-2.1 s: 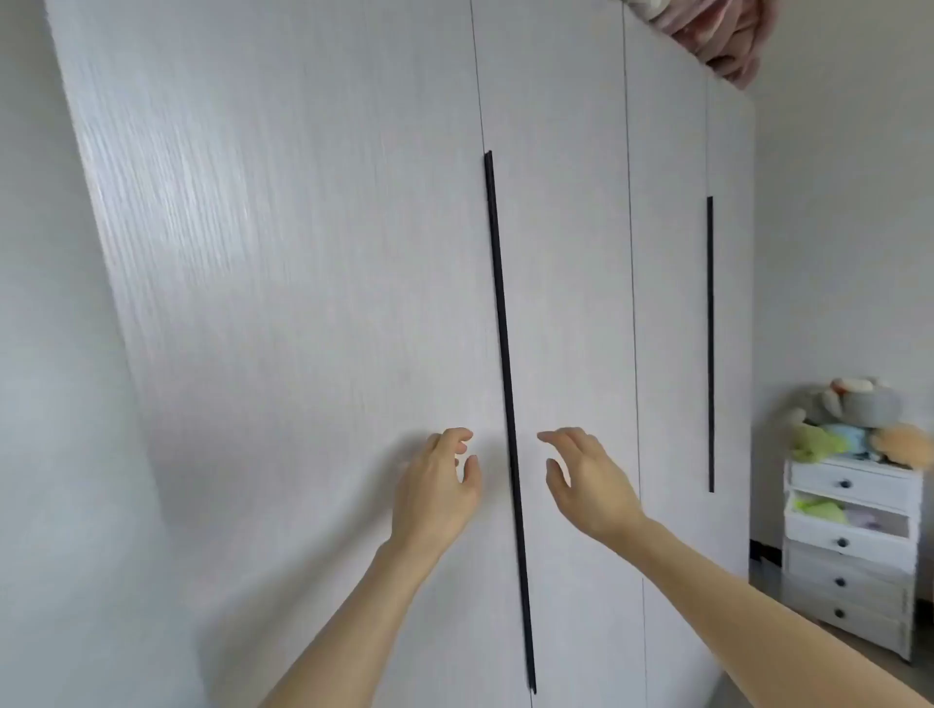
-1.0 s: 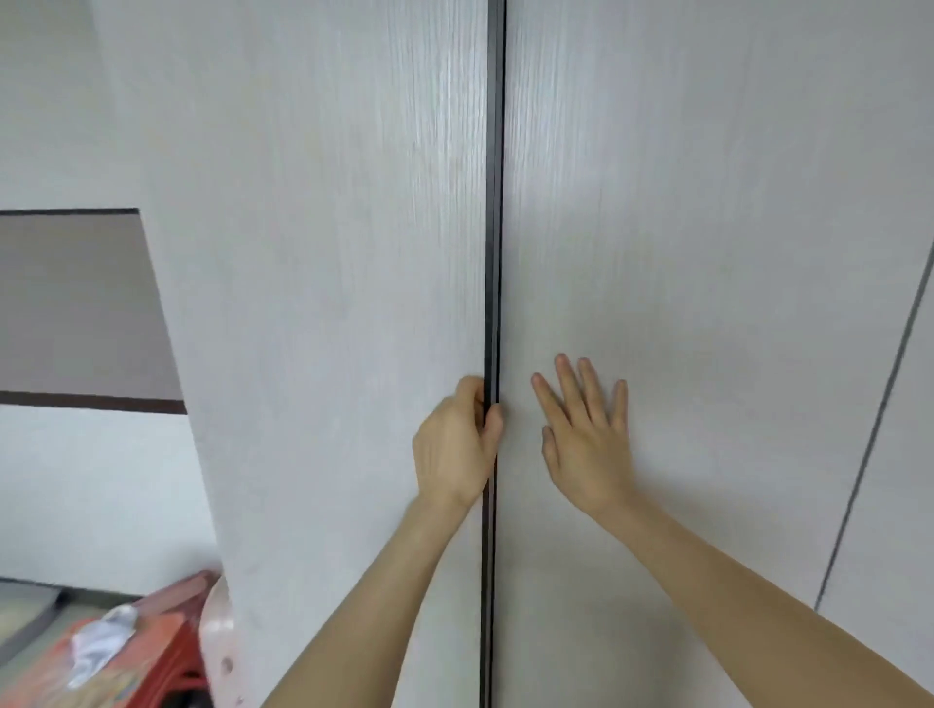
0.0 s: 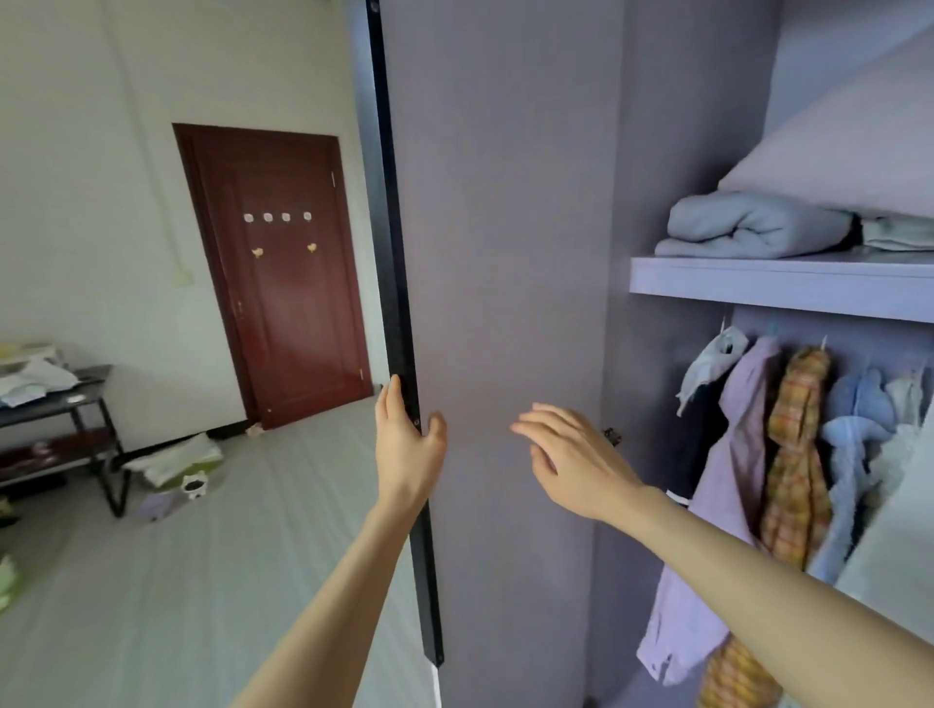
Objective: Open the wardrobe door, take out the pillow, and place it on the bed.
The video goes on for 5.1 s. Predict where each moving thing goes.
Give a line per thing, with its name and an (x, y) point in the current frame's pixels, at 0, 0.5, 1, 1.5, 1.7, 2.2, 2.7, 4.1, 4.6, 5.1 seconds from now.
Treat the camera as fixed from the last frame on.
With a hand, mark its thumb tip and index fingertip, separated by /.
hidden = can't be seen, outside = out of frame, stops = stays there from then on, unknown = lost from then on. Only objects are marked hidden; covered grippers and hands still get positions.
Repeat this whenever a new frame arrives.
white wardrobe door with long black handle: (504, 336) (575, 373) stops
plain white wardrobe door: (897, 555) (897, 555) outside outside outside hidden hidden hidden hidden hidden
pale pink pillow with bow patch: (854, 146) (854, 146) (854, 146) (854, 146) (854, 146) (854, 146) (854, 146) outside outside hidden
left hand: (433, 411)/(398, 371) (658, 392)/(658, 354) outside outside outside unknown
right hand: (535, 443)/(512, 417) (824, 421)/(799, 411) outside outside outside unknown

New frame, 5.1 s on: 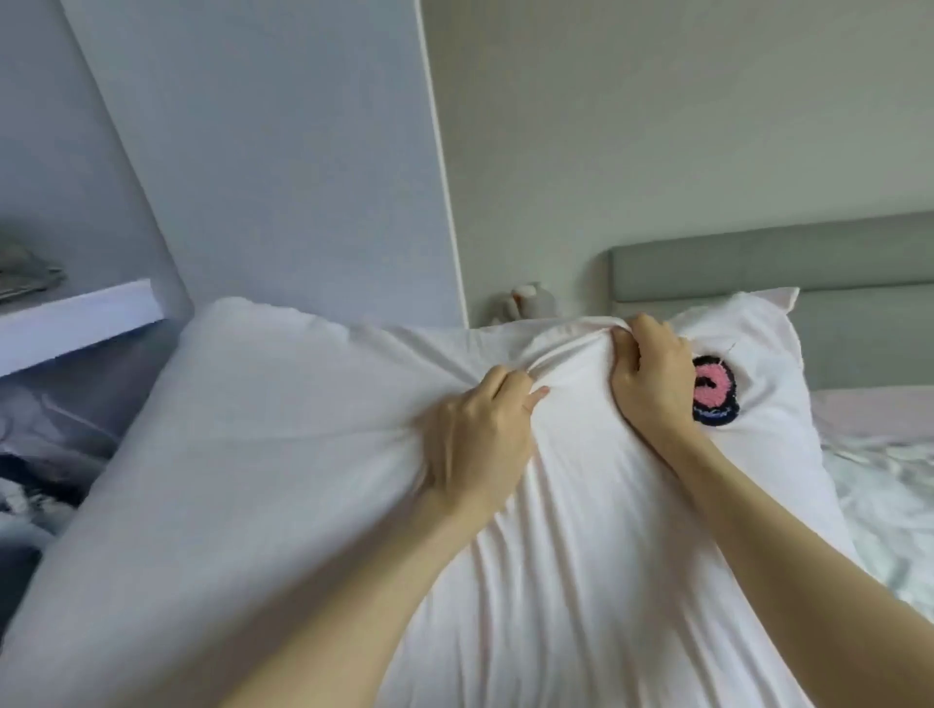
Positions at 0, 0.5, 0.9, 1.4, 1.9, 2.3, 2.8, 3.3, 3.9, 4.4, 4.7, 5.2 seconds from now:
plain white wardrobe door: (292, 175) (292, 175) (292, 175) (334, 321) (115, 389) (87, 364) (70, 401) stops
pale pink pillow with bow patch: (438, 511) outside outside stops
left hand: (537, 382)/(517, 407) (878, 492)/(881, 488) (592, 406)/(597, 386) (446, 417)/(433, 435) (40, 604)/(56, 522) outside unknown
right hand: (625, 330)/(623, 350) outside (688, 440)/(668, 421) (515, 364)/(494, 347) (140, 517)/(67, 479) (58, 519)/(5, 492) outside unknown

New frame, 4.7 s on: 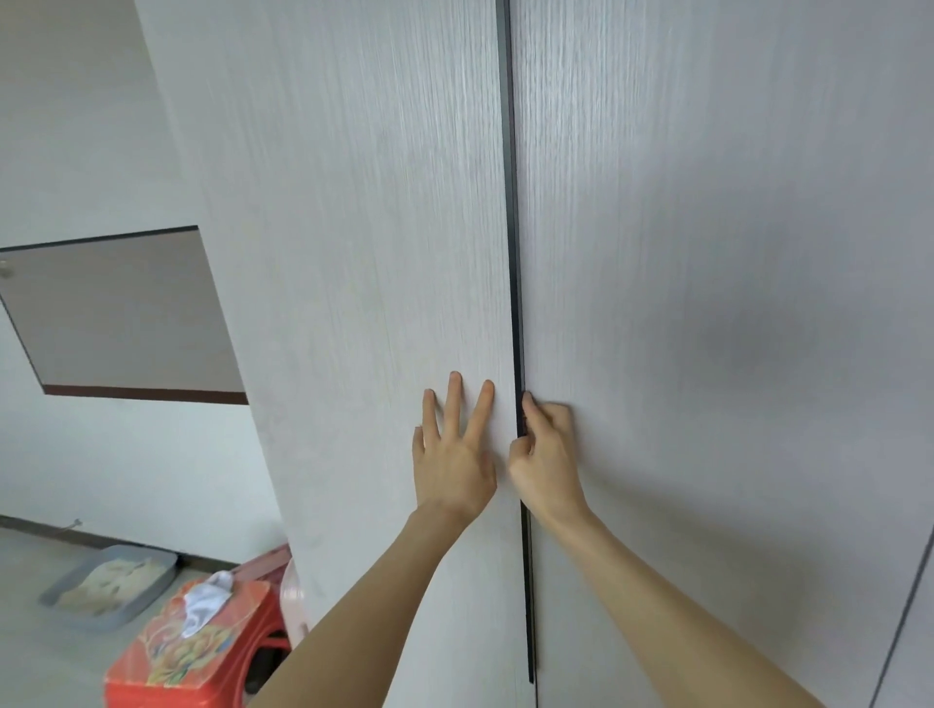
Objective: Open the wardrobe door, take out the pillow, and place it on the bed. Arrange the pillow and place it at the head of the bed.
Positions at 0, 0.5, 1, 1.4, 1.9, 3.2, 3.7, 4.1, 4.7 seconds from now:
white wardrobe door with long black handle: (372, 321) (388, 343) (365, 529) stops
left hand: (484, 442)/(482, 379) (445, 443)/(468, 384) outside unknown
right hand: (522, 438)/(525, 391) (513, 454)/(515, 400) outside unknown

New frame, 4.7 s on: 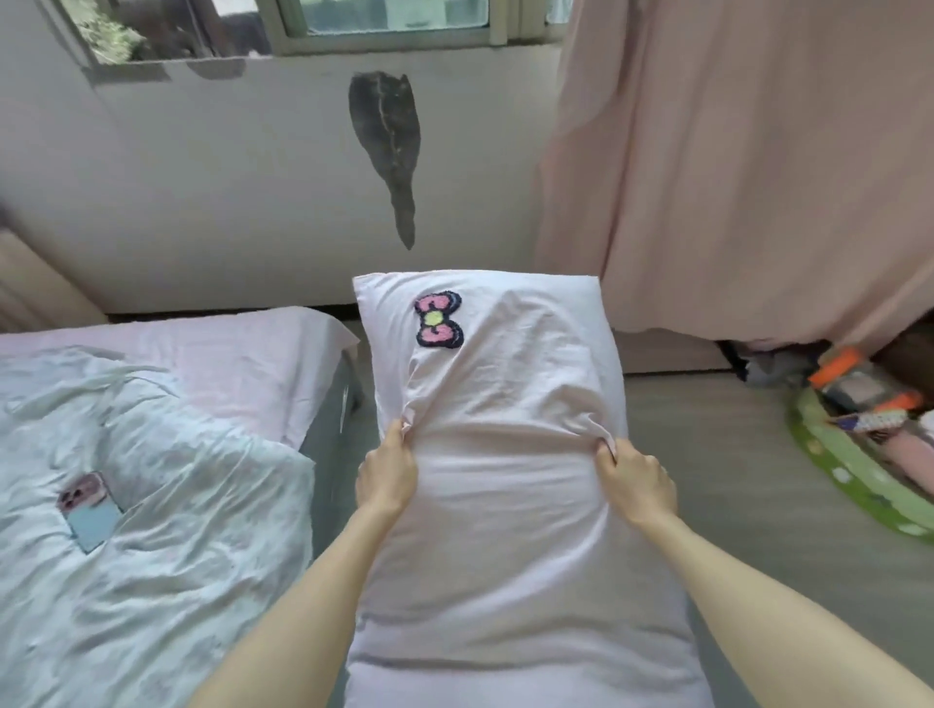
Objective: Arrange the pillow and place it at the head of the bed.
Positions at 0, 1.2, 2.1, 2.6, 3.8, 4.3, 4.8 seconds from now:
pale pink pillow with bow patch: (511, 496) (328, 181) (101, 198) outside outside outside outside
left hand: (398, 435)/(404, 426) (267, 215)/(270, 225) (52, 227)/(57, 240) outside outside outside outside
right hand: (604, 442)/(611, 455) (337, 148)/(351, 151) (91, 172)/(97, 175) outside outside outside outside

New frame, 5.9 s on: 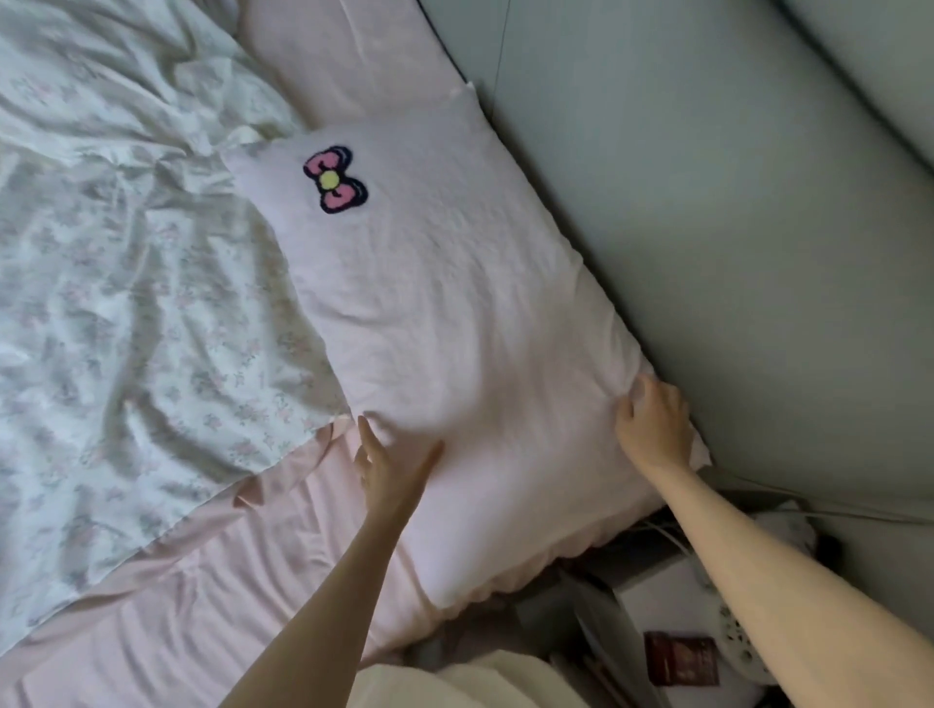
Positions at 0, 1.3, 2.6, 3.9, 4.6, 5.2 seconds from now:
left hand: (446, 442)/(364, 413) (487, 579)/(472, 497) unknown
right hand: (627, 399)/(637, 386) (613, 483)/(643, 446) outside unknown

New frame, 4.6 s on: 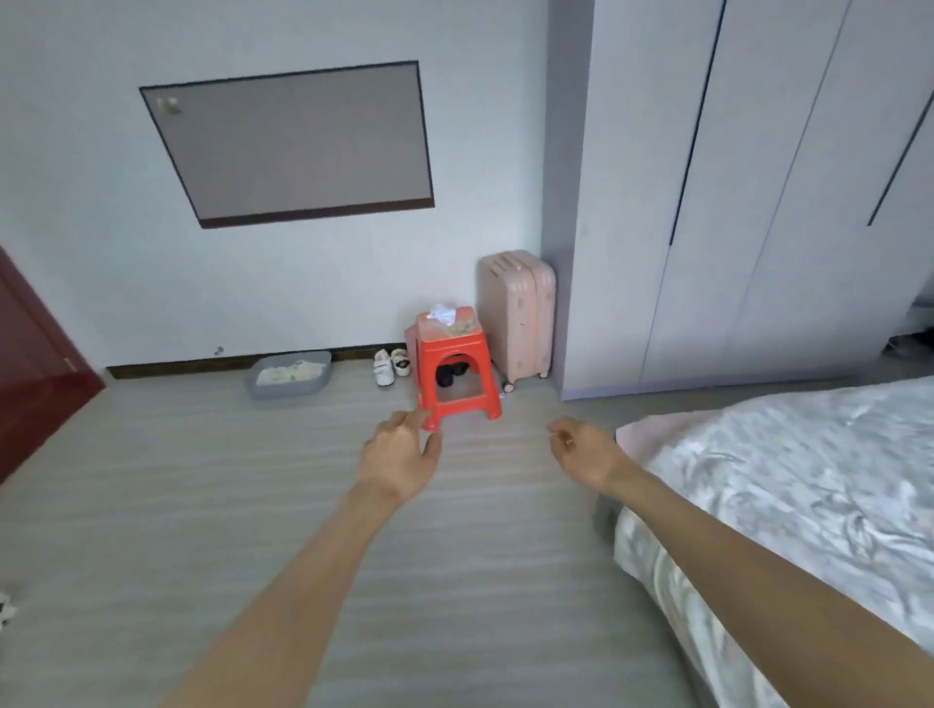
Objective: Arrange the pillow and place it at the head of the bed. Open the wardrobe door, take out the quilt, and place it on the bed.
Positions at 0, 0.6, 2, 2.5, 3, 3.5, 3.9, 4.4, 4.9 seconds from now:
white wardrobe door with long black handle: (832, 182) (832, 182) (832, 182) (832, 182) (862, 83) (898, 95) (866, 114) (878, 100) (917, 89)
left hand: (433, 433)/(427, 413) (589, 232)/(590, 226) (907, 143)/(915, 140) outside outside outside outside outside (927, 110)/(918, 92)
right hand: (555, 438)/(547, 432) (658, 251)/(655, 252) outside outside outside outside outside/(930, 120) (920, 128)/(905, 121) (927, 109)/(910, 110)

